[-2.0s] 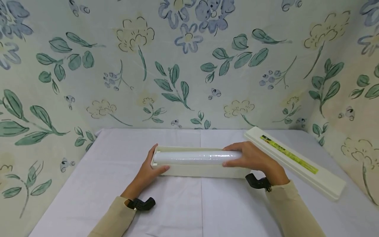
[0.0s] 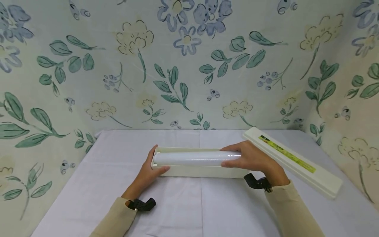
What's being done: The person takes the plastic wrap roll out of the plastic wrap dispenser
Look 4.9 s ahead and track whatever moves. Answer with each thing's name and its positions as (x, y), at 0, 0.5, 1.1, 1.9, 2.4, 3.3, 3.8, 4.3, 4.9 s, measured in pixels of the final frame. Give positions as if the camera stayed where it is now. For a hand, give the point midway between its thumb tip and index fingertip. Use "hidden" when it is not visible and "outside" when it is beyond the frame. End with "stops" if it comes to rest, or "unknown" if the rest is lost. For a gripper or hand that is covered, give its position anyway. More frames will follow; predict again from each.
plastic wrap roll: (202, 159) (203, 157) (206, 157) (212, 155) (213, 153) (221, 147) (226, 141) (229, 139) (235, 136)
right hand: (223, 159) (224, 157) (228, 158) (235, 157) (237, 155) (246, 151) (250, 147) (253, 145) (258, 142)

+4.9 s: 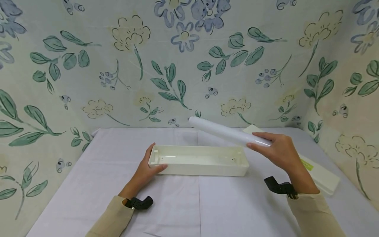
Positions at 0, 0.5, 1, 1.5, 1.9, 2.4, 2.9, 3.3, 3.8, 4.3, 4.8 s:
plastic wrap roll: (233, 134) (237, 133) (241, 133) (243, 132) (246, 132) (247, 133) (249, 134) (250, 134) (252, 134) stops
right hand: (256, 140) (259, 139) (263, 138) (266, 137) (268, 137) (269, 138) (270, 138) (271, 139) stops

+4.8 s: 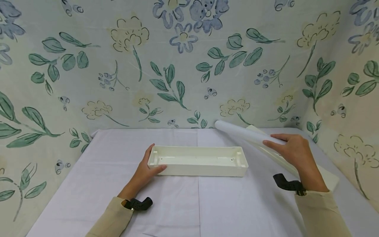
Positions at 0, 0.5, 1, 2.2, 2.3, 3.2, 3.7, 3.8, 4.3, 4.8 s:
plastic wrap roll: (252, 136) (252, 136) (252, 137) (253, 142) (253, 141) (253, 142) (253, 144) stops
right hand: (272, 140) (272, 139) (272, 140) (272, 146) (272, 147) (273, 149) (273, 150) (273, 151) (274, 154) (274, 155)

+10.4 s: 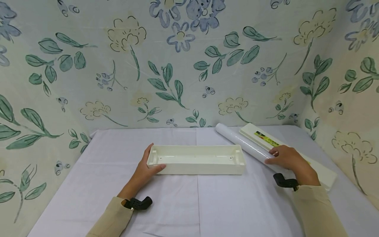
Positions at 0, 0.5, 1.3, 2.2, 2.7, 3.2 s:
right hand: (272, 160) (272, 160) (271, 161) (271, 157) (266, 149) (264, 144)

